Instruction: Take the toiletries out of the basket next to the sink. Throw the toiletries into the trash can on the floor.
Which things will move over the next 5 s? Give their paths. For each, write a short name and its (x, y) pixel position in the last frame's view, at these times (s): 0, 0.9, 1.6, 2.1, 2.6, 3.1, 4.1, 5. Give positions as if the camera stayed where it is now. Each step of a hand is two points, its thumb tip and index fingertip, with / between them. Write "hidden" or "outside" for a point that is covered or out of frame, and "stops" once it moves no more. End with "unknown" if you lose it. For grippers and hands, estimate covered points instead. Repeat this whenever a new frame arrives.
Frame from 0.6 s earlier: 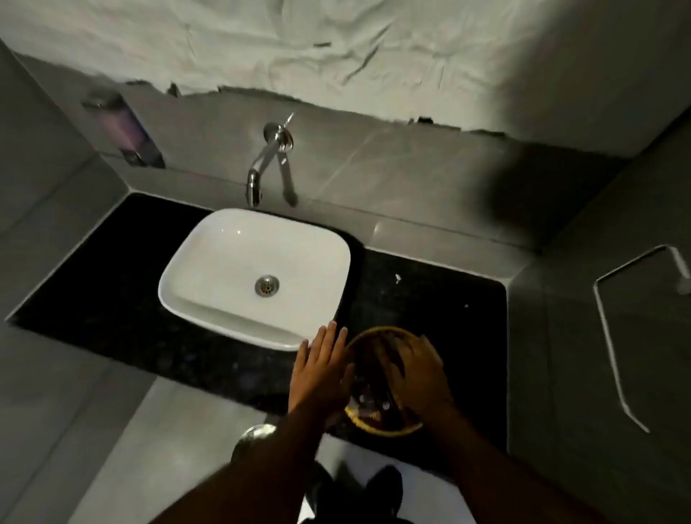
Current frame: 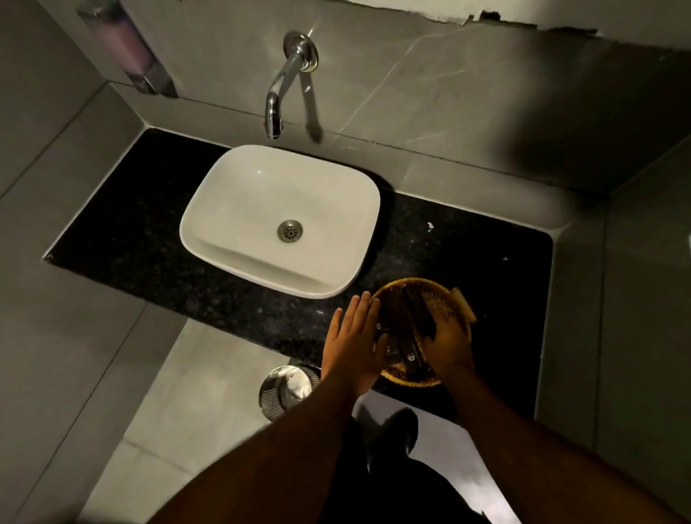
long dark cardboard box: (419, 313) (404, 315) (401, 307) (415, 283) (419, 285) (408, 299) (351, 295) (249, 360)
white toothbrush: hidden hidden hidden hidden hidden hidden (446, 289) (363, 337)
left hand: (385, 333)/(375, 297) (378, 291)/(378, 313) (364, 275)/(372, 302) (397, 322)/(393, 296) (410, 287)/(409, 292) (377, 312)/(371, 309) (355, 260)/(366, 294) (237, 346)/(236, 349)
right hand: (424, 331)/(430, 311) (420, 335)/(411, 310) (404, 330)/(397, 304) (415, 271)/(418, 272) (448, 277)/(432, 284) (451, 282)/(442, 276) (492, 232)/(476, 240) (320, 271)/(334, 297)

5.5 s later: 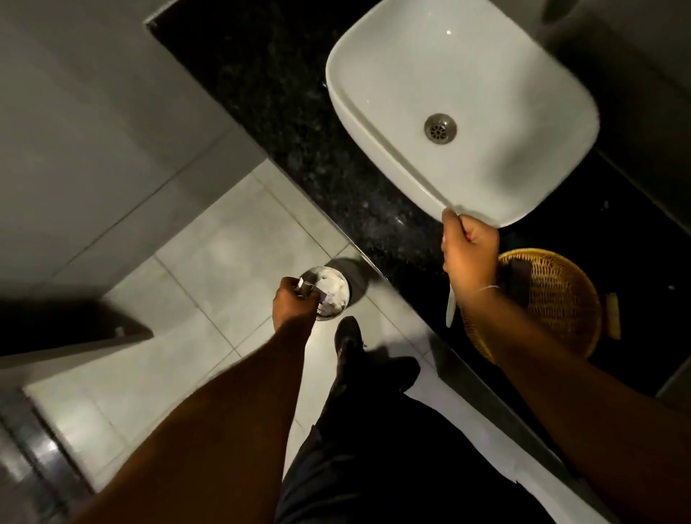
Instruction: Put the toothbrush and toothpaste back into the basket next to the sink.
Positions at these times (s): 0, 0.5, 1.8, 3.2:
white toothbrush: (452, 297) (460, 308) (537, 324) (537, 324)
small toothpaste tube: hidden hidden (568, 351) (562, 315)
left hand: (319, 293)/(304, 286) (303, 284)/(299, 279) (542, 327)/(528, 326) (545, 310)/(531, 309)
right hand: (446, 213)/(450, 249) (476, 226)/(467, 260) (570, 341)/(562, 326) (554, 330)/(559, 339)

